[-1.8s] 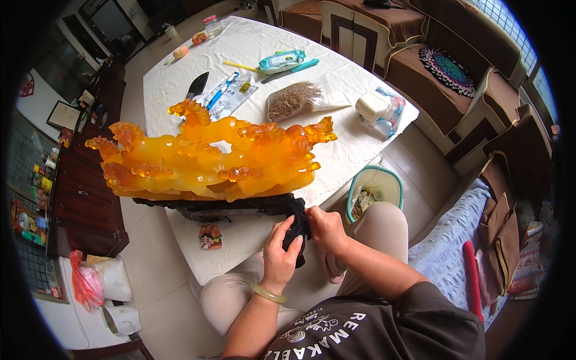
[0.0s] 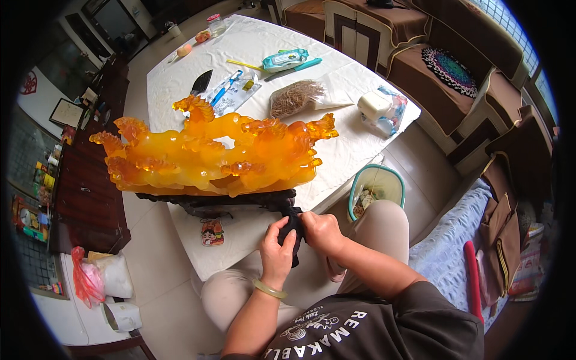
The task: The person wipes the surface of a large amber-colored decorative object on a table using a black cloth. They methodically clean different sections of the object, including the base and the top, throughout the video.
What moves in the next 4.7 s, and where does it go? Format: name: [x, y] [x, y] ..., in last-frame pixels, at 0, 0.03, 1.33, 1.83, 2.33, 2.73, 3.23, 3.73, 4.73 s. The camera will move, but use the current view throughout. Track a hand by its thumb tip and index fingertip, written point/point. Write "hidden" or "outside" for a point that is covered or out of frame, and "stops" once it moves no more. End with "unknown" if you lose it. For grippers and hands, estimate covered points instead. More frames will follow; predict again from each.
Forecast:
black cloth: [292, 229] [291, 229] [300, 224] [298, 224] [297, 223] [297, 224] [303, 229] [295, 229] [294, 226]
left hand: [292, 232]/[287, 221] [292, 232]/[288, 221] [300, 234]/[296, 221] [299, 233]/[295, 220] [299, 233]/[295, 220] [300, 234]/[296, 220] [304, 236]/[301, 226] [297, 235]/[293, 223] [294, 232]/[291, 223]
right hand: [305, 225]/[302, 220] [305, 226]/[302, 220] [315, 220]/[312, 215] [312, 221]/[309, 214] [310, 221]/[310, 217] [309, 221]/[310, 216] [315, 228]/[314, 222] [311, 218]/[311, 214] [311, 221]/[309, 217]

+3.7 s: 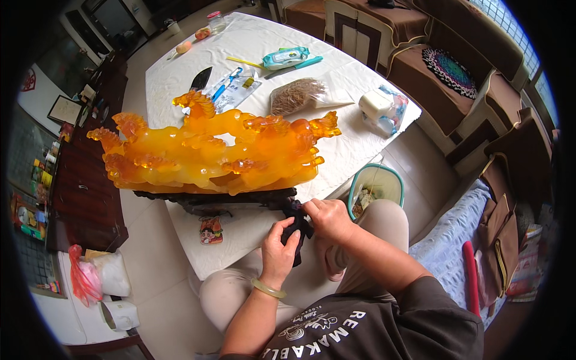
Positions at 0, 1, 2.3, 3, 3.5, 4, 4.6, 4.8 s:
black cloth: [295, 227] [295, 224] [282, 227] [292, 228] [289, 231] stops
metal tweezers: hidden hidden [306, 227] [318, 227] [316, 233] [313, 237] hidden hidden
left hand: [298, 233]/[293, 221] [295, 230]/[292, 221] [273, 231]/[272, 224] [278, 241]/[282, 238] [274, 241]/[278, 238] [284, 237]/[279, 218] [292, 230]/[287, 217] [291, 228]/[288, 219]
right hand: [312, 216]/[311, 212] [311, 219]/[310, 215] [318, 231]/[316, 229] [322, 233]/[326, 230] [323, 239]/[325, 236] [315, 241]/[318, 236] [308, 234]/[308, 229] [304, 230]/[303, 223]

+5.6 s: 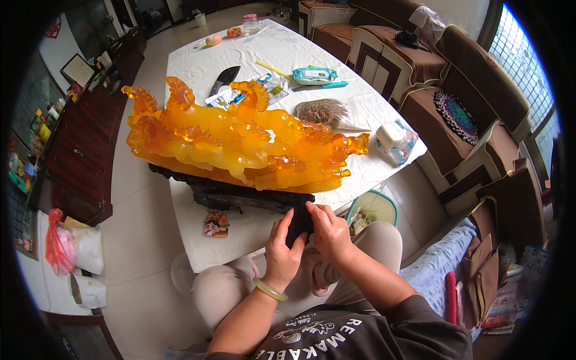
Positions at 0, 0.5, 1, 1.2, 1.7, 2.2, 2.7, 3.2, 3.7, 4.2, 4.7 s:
black cloth: [300, 224] [303, 229] [294, 226] [297, 230] [300, 225] [304, 227] [304, 240] [306, 260] [305, 282] [299, 300] [294, 307]
left hand: [303, 234]/[292, 210] [306, 238]/[300, 216] [298, 235]/[288, 212] [302, 237]/[294, 216] [304, 237]/[295, 213] [308, 240]/[301, 215] [306, 244]/[302, 223] [301, 256]/[297, 235] [301, 274]/[299, 254] [295, 288]/[294, 272] [289, 292]/[287, 278]
right hand: [315, 221]/[309, 203] [313, 228]/[306, 207] [302, 224]/[296, 201] [307, 228]/[300, 207] [310, 223]/[304, 203] [317, 223]/[313, 202] [318, 232]/[314, 218] [315, 253]/[312, 241] [317, 272]/[313, 263] [309, 288]/[307, 280] [305, 297]/[300, 289]

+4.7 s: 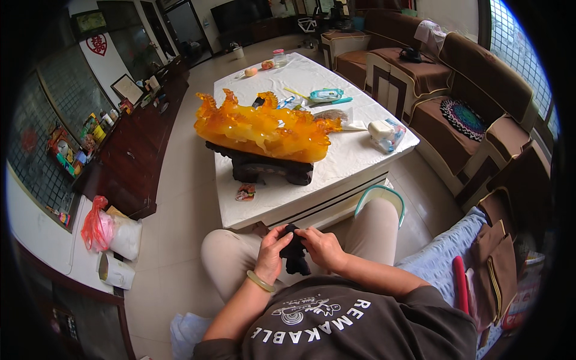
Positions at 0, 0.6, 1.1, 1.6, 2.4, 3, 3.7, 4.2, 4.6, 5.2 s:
black cloth: [293, 250] [283, 229] [283, 196] [286, 196] [275, 197] [268, 201] [272, 202] [282, 205] [291, 205] [273, 190]
left hand: [290, 234]/[291, 226] [277, 216]/[280, 210] [275, 185]/[279, 175] [279, 186]/[283, 177] [270, 185]/[269, 176] [258, 183]/[257, 174] [267, 183]/[268, 175] [281, 186]/[283, 177] [290, 191]/[294, 181] [275, 191]/[275, 182]
right hand: [303, 242]/[298, 231] [291, 225]/[283, 212] [289, 189]/[278, 172] [293, 183]/[283, 168] [275, 177]/[267, 166] [264, 180]/[259, 172] [272, 177]/[266, 168] [287, 182]/[279, 166] [300, 185]/[292, 170] [282, 197]/[273, 184]

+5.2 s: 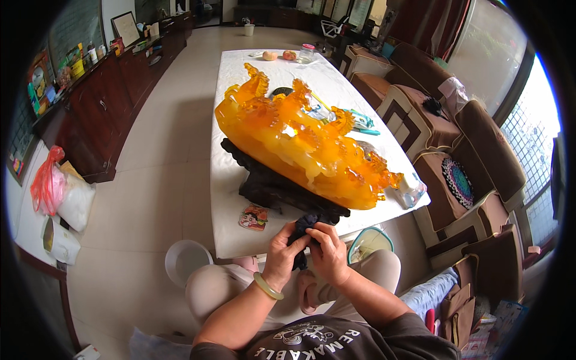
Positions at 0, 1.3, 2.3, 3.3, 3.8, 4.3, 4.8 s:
black cloth: [304, 234] [255, 220] [257, 216] [279, 231] [280, 220] [305, 211] [292, 202]
left hand: [308, 236]/[308, 223] [234, 185]/[238, 177] [240, 175]/[243, 168] [269, 207]/[272, 200] [274, 220]/[274, 214] [316, 209]/[309, 199] [306, 206]/[294, 192]
right hand: [310, 242]/[309, 229] [350, 226]/[361, 212] [359, 205]/[372, 196] [375, 168]/[370, 162] [340, 217]/[341, 209] [324, 233]/[324, 216] [332, 224]/[331, 210]

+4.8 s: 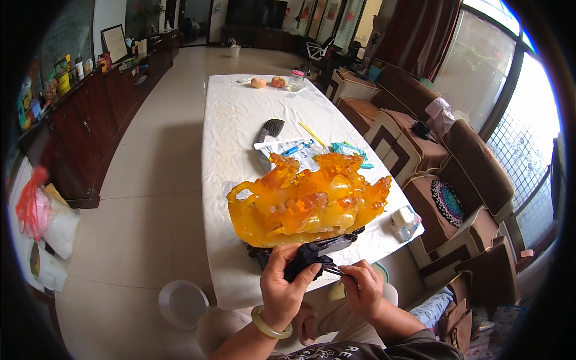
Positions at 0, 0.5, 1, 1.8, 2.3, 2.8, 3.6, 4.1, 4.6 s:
black cloth: [304, 262] [307, 266] [314, 266] [317, 266] [317, 268] [323, 274] [318, 284] [313, 281] [333, 255]
metal tweezers: [335, 271] [340, 276] [347, 280] [341, 280] [344, 275] [347, 274] [338, 284] hidden hidden
left hand: [318, 266]/[304, 252] [311, 269]/[303, 241] [308, 272]/[302, 240] [308, 279]/[309, 241] [309, 278]/[308, 241] [317, 275]/[318, 248] [320, 272]/[318, 258] [318, 270]/[318, 254] [330, 270]/[330, 251]
right hand: [342, 276]/[342, 266] [352, 281]/[353, 276] [362, 288]/[365, 284] [353, 288]/[356, 282] [359, 283]/[361, 277] [355, 279]/[359, 272] [341, 297]/[347, 288] [334, 292]/[330, 277] [346, 257]/[340, 239]

